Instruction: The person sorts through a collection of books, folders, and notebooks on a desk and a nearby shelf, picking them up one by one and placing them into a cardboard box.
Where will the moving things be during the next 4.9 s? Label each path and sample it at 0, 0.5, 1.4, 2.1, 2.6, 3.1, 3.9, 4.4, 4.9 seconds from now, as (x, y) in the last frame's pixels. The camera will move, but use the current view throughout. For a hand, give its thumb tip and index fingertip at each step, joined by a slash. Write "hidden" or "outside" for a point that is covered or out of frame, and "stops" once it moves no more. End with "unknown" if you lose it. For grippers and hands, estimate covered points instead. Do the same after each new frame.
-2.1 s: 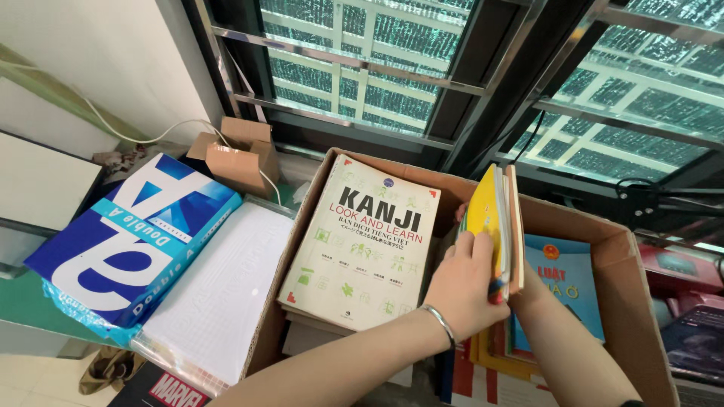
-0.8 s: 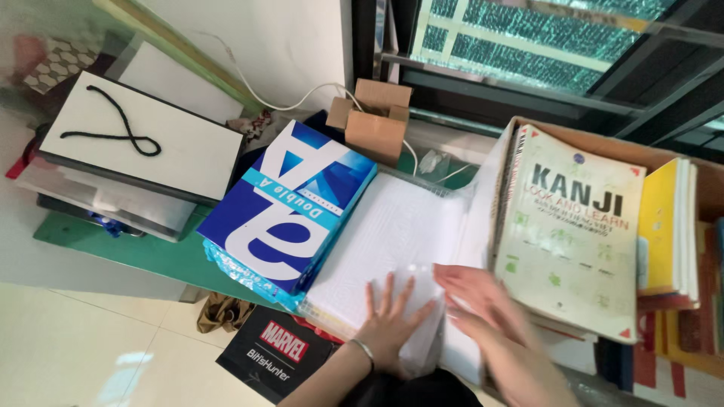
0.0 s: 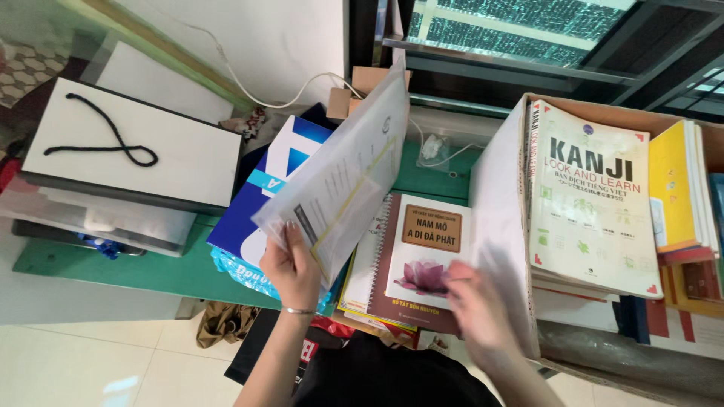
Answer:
clear plastic document folder: (342, 175) (386, 195) (412, 236) (404, 203) (420, 204) (381, 136) (291, 175) stops
blue Double A paper packs: (271, 198) (271, 198) (307, 200) (305, 201) (299, 193) (289, 189) (279, 240) (280, 245) (279, 249)
blue Japanese textbook with swan: hidden hidden hidden hidden (321, 297) (321, 297) (321, 297) (320, 258) (328, 250)
left hand: (294, 227)/(301, 237) (374, 301)/(368, 270) (243, 226)/(220, 245) (298, 258)/(324, 265) (302, 253)/(314, 276) (258, 241)/(304, 241) (265, 249)/(302, 241) (259, 247)/(298, 245) (249, 245)/(294, 240)
right hand: (456, 283)/(452, 265) (432, 273)/(438, 237) (425, 271)/(454, 211) (414, 226)/(431, 170) (469, 208)/(477, 162) (481, 141)/(486, 89) (335, 291)/(334, 289) (311, 307)/(320, 281) (313, 297)/(304, 284)

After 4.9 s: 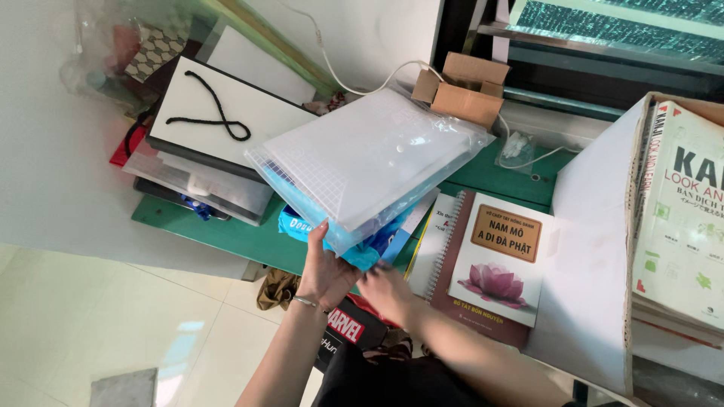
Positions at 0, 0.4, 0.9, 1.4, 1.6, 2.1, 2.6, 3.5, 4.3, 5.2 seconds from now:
blue Double A paper packs: (345, 232) (348, 232) (352, 237) (314, 259) stops
blue Japanese textbook with swan: (398, 240) (410, 235) (365, 345) (550, 366) (681, 353) outside outside outside stops
spiral lotus notebook: (496, 266) (496, 266) (496, 266) (496, 266) (496, 266) (496, 266) (496, 266) (496, 266) (497, 250) (504, 234)
white lotus booklet: (432, 249) (432, 249) (432, 249) (432, 249) (432, 249) (432, 249) (432, 249) (432, 249) (432, 249) (441, 263)
left hand: (320, 224)/(358, 226) (317, 222)/(358, 226) (327, 226)/(366, 232) (373, 250)/(393, 312) (424, 229)/(466, 242) (686, 218)/(702, 191) (684, 269)/(716, 227) (412, 266)/(419, 271) (405, 255)/(413, 258) (462, 293)/(469, 261)
right hand: (367, 284)/(360, 270) (355, 266)/(350, 252) (420, 348)/(414, 343) (597, 215)/(588, 225) (642, 292)/(645, 322) outside outside (495, 324)/(480, 273) (511, 313)/(515, 273) (535, 265)/(539, 260)

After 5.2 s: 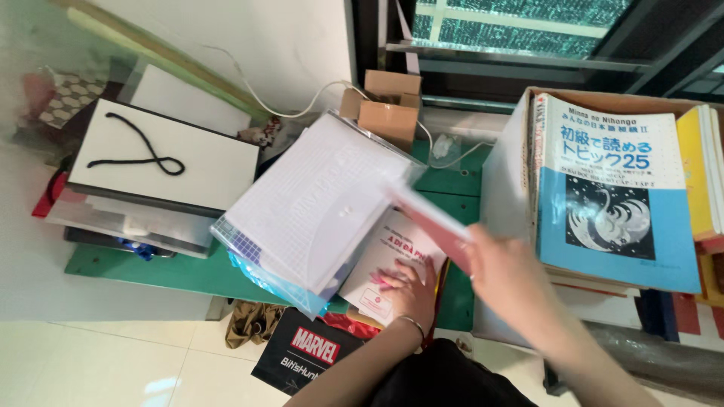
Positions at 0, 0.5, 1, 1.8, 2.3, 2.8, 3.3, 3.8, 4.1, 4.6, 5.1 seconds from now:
spiral lotus notebook: (430, 224) (359, 103) (307, 195) (320, 236) stops
white lotus booklet: (390, 262) (237, 322) (143, 337) (300, 182) hidden hidden hidden hidden hidden hidden hidden
yellow printed card: (440, 283) (440, 283) (440, 283) (440, 283) (440, 283) (409, 247) (318, 183) (320, 178) (314, 177) stops
maroon and yellow books: hidden hidden hidden (398, 269) (398, 269) (398, 269) (398, 269) (398, 269) (398, 269) (414, 249) (395, 227)
left hand: (421, 289)/(423, 257) (385, 271)/(402, 239) (285, 308)/(308, 283) (344, 241)/(337, 228) (396, 335)/(388, 273) (378, 301)/(390, 285) (278, 147)/(283, 139) (279, 140)/(287, 123) (412, 297)/(400, 277) (428, 289)/(386, 260) (369, 295)/(400, 273)
right hand: (467, 248)/(471, 243) (432, 121)/(435, 107) (377, 227)/(363, 226) (413, 311)/(452, 292) (430, 315)/(442, 303) (465, 289)/(458, 272) (429, 317)/(458, 309) (420, 318)/(443, 315) (432, 313)/(439, 317) (423, 298)/(423, 300) (380, 310)/(401, 306)

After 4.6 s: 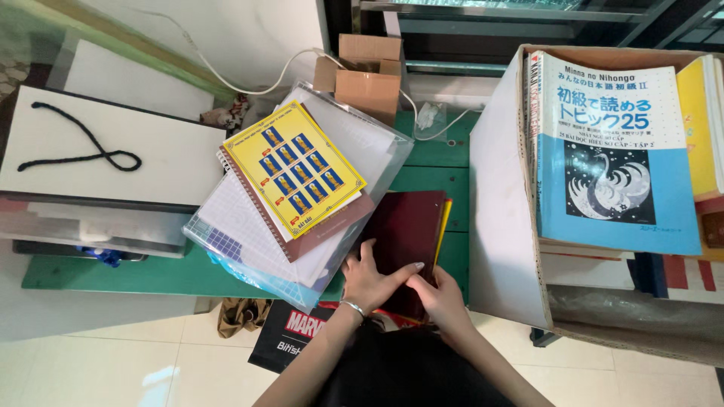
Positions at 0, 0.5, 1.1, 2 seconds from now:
maroon and yellow books: (405, 249) (382, 232) (326, 241) (273, 193)
folded white and red leaflet: hidden (430, 242) (388, 237) (399, 239)
left hand: (416, 268)/(370, 240) (356, 281)/(386, 254) (340, 269)/(344, 245) (263, 216)/(236, 195)
right hand: (411, 277)/(412, 277) (369, 300)/(390, 294) (394, 252)/(405, 226) (413, 247)/(411, 249)

